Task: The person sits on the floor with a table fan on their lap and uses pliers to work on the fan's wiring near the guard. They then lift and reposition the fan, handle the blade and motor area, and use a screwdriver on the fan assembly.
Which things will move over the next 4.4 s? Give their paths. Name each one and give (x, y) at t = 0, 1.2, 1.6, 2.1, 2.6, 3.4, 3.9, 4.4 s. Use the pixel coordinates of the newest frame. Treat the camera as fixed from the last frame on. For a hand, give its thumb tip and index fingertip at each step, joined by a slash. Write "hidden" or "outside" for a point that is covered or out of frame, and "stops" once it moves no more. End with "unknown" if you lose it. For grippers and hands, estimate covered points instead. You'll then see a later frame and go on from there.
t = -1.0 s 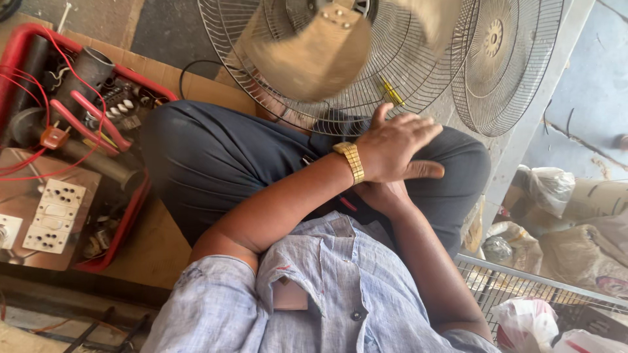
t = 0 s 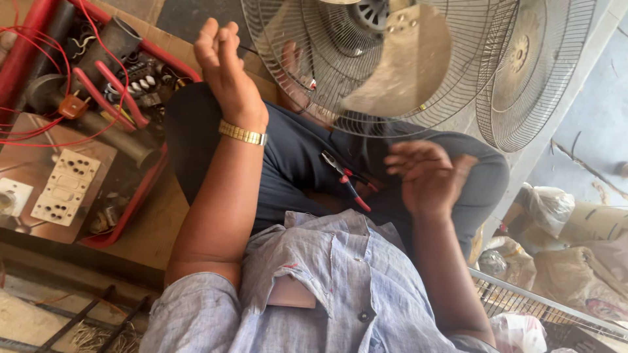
table fan with tan blades: (371, 34) (367, 43) outside stops
left hand: (223, 37)/(213, 22) (348, 23)/outside (276, 42)/outside (266, 28)/(252, 17) (281, 4)/outside outside outside outside
right hand: (465, 151)/(408, 145) (345, 185)/(355, 166) (345, 192)/(352, 171) (367, 159)/(373, 144) (365, 156)/(369, 140) (360, 158)/(365, 148) (350, 162)/(355, 160) (335, 159)/(341, 160)

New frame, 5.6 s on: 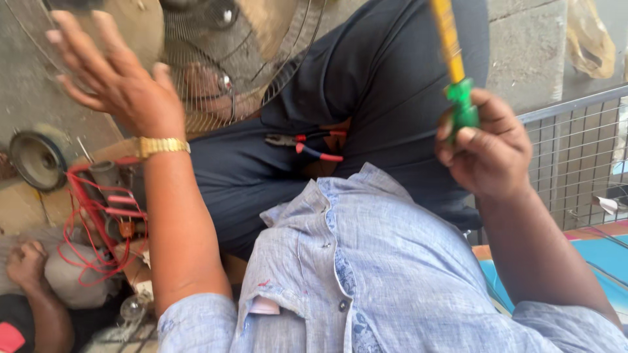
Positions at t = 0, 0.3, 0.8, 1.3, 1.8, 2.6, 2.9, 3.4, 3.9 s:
green-handled yellow screwdriver: (451, 54) (459, 61) (319, 83) (280, 34) (280, 33) (280, 25) (333, 66) (207, 85) (74, 92)
table fan with tan blades: (186, 24) (186, 24) (185, 42) (183, 25) (174, 22) (158, 2) (47, 9) (47, 9) outside
left hand: (168, 75)/(92, 19) (165, 84)/(85, 53) (207, 85)/(177, 65) (209, 77)/(97, 65) (204, 77)/(87, 74) (195, 87)/(123, 100) (190, 112)/(124, 103) (218, 119)/(203, 103) (54, 83)/(62, 90)
right hand: (463, 135)/(454, 99) (456, 138)/(449, 98) (358, 125)/(355, 113) (329, 71)/(326, 56) (330, 72)/(329, 56) (330, 70)/(330, 53) (403, 91)/(411, 69) (189, 80)/outside outside

